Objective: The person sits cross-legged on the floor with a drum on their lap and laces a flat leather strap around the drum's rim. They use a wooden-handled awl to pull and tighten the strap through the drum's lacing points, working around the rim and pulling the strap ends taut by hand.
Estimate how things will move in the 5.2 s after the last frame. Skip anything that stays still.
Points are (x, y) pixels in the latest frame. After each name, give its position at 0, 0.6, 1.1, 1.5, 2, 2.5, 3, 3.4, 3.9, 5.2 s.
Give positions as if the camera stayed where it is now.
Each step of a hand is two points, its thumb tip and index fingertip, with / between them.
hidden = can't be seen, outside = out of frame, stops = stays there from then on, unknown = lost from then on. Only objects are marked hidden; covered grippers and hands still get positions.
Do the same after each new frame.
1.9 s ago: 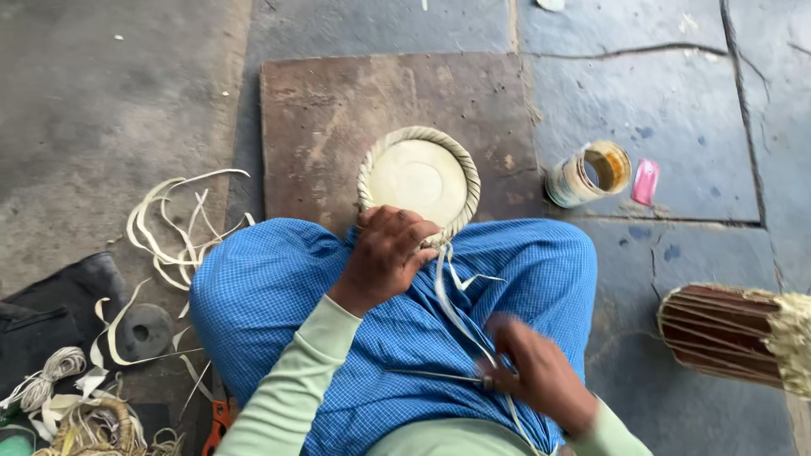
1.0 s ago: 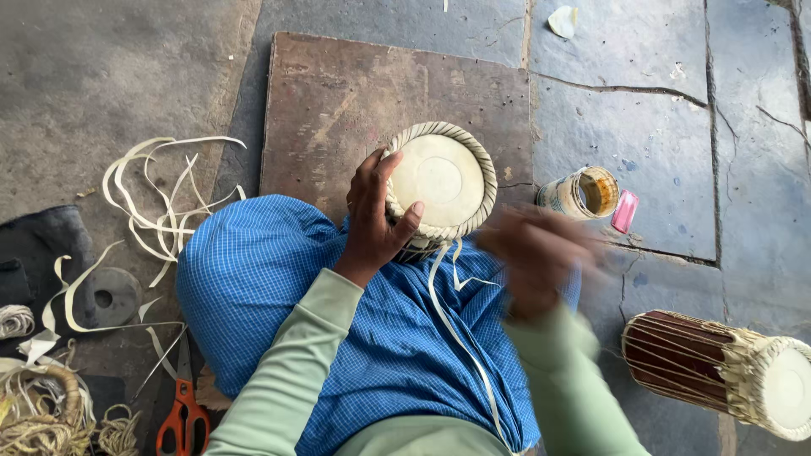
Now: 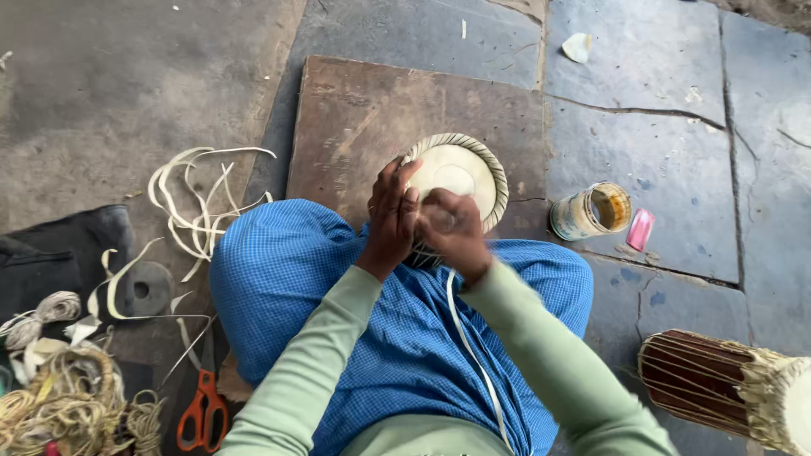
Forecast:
small drum with cream head and braided rim: (450, 193) (446, 197) (441, 198) (448, 205) (450, 210) (449, 208) (467, 249) (446, 199) stops
wooden-handled awl: (444, 218) (649, 256) (646, 233) (620, 204) (550, 127) (508, 111) (491, 143) (480, 162) (467, 162) (467, 162)
flat cream leather lacing strap: (471, 352) (471, 352) (471, 352) (471, 352) (471, 352) (471, 352) (471, 352) (471, 352) (453, 322) (383, 329)
left hand: (412, 192)/(416, 162) (408, 190)/(414, 162) (448, 218)/(453, 206) (455, 221)/(454, 216) (454, 239)/(457, 226) (454, 238)/(457, 223) (456, 230)/(458, 224) (450, 224)/(447, 216) (447, 294)/(432, 298) (459, 349)/(466, 345)
right hand: (425, 208)/(431, 214) (642, 280)/(657, 258) (646, 234)/(659, 228) unknown

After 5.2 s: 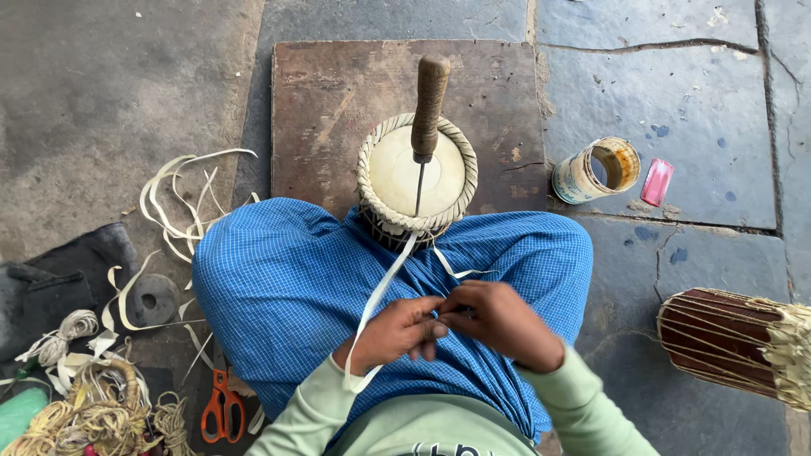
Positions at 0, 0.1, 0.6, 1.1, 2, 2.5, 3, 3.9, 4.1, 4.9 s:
small drum with cream head and braided rim: (417, 179) (417, 179) (417, 179) (417, 179) (417, 179) (417, 179) (417, 179) (410, 171) (415, 196) (415, 171)
wooden-handled awl: (424, 139) (424, 139) (424, 139) (424, 139) (424, 139) (424, 139) (424, 139) (410, 115) outside (428, 323)
flat cream leather lacing strap: (367, 317) (366, 312) (373, 330) (345, 321) (395, 325) (395, 326) (393, 313) (387, 311) (425, 300) (409, 286)
left hand: (446, 330)/(456, 324) (434, 327)/(443, 332) (462, 322)/(465, 291) (441, 309)/(445, 301) (400, 258)/(403, 256) (401, 257)/(403, 255) (408, 253)/(406, 245) (425, 247)/(430, 221) (420, 255)/(430, 243) (416, 231)/(404, 212)
right hand: (448, 327)/(452, 318) (470, 311)/(471, 304) (452, 317)/(449, 310) (444, 312)/(447, 305) (440, 312)/(442, 313) (437, 314)/(439, 315) (457, 200)/(465, 192) (434, 73)/(443, 33) outside (416, 218)/(419, 202)

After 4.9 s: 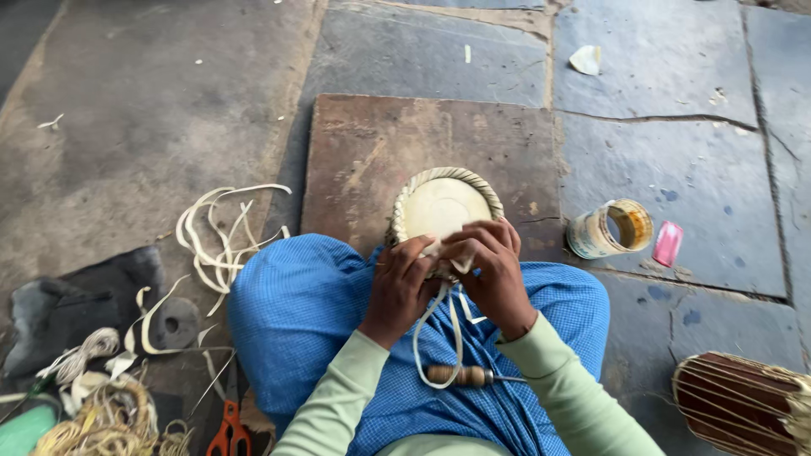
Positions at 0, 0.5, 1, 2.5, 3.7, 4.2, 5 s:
flat cream leather lacing strap: (437, 332) (489, 163) (473, 202) (487, 211) (454, 200) stops
left hand: (445, 278)/(435, 260) (437, 282)/(430, 261) (438, 294)/(430, 296) (438, 275)/(436, 261) (439, 279)/(434, 260) (437, 280)/(434, 261) (431, 258)/(428, 246)
right hand: (446, 266)/(451, 251) (552, 172)/(544, 159) (448, 336)/(452, 310) (471, 263)/(469, 240) (489, 234)/(496, 221) unknown

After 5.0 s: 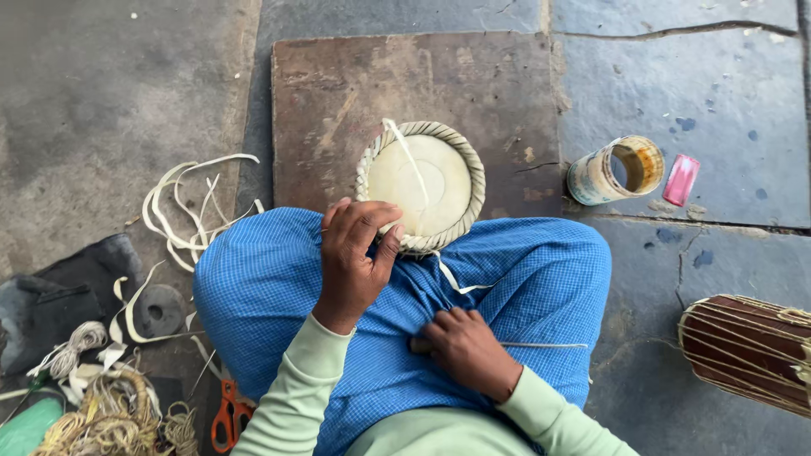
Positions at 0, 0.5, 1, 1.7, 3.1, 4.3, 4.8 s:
wooden-handled awl: (475, 345) (677, 272) (699, 158) (582, 155) (396, 121) (416, 134) (416, 134)
left hand: (402, 227)/(399, 215) (433, 221)/(421, 211) (435, 217)/(420, 214) (443, 222)/(428, 217) (427, 207)/(420, 214) (449, 342)/(446, 347) (466, 326)/(460, 329)
right hand: (431, 353)/(423, 335) (650, 304)/(659, 269) (708, 155)/(746, 138) (621, 119)/(602, 124) outside/(354, 41) (493, 252)/(484, 254) (458, 280)/(459, 274)

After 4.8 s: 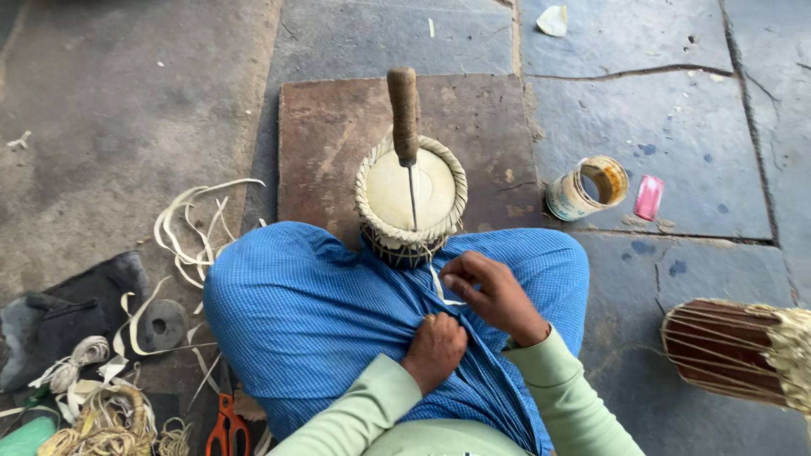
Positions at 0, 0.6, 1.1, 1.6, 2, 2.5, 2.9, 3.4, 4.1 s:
flat cream leather lacing strap: (440, 289) (440, 289) (429, 266) (408, 311) (410, 294) stops
left hand: (458, 336)/(453, 340) (453, 350)/(452, 348) (441, 356)/(440, 357) (410, 259)/(421, 264) (411, 280)/(427, 271) (435, 302)/(436, 294) (410, 270)/(410, 265) stops
right hand: (447, 280)/(448, 277) (476, 273)/(473, 272) (426, 269)/(421, 270) (419, 334)/(409, 346) (458, 305)/(454, 305) (446, 299)/(446, 290) (450, 301)/(450, 292) (443, 304)/(445, 299) (431, 282)/(433, 274)

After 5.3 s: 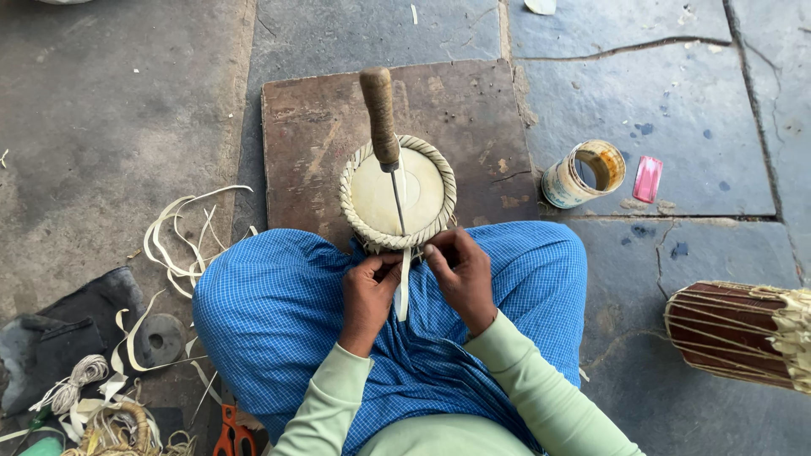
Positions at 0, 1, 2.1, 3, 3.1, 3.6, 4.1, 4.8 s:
small drum with cream head and braided rim: (398, 195) (381, 173) (402, 192) stops
wooden-handled awl: (387, 148) (380, 119) (477, 335) (436, 349) stops
flat cream leather lacing strap: (404, 289) (413, 267) (420, 266) (414, 226) (426, 196) (418, 215) (446, 219) (444, 141)
left hand: (405, 263)/(402, 258) (405, 239)/(414, 213) (407, 253)/(417, 232) (407, 248)/(393, 234) (405, 248)/(392, 233) (407, 248)/(393, 234) (416, 254)/(390, 240) (409, 231)/(392, 214)
right hand: (427, 245)/(433, 245) (366, 95)/(382, 34) (430, 362)/(417, 353) (419, 202)/(427, 204) (427, 177)/(444, 176) (409, 228)/(415, 220) (408, 236)/(408, 232) (416, 165)/(439, 162)

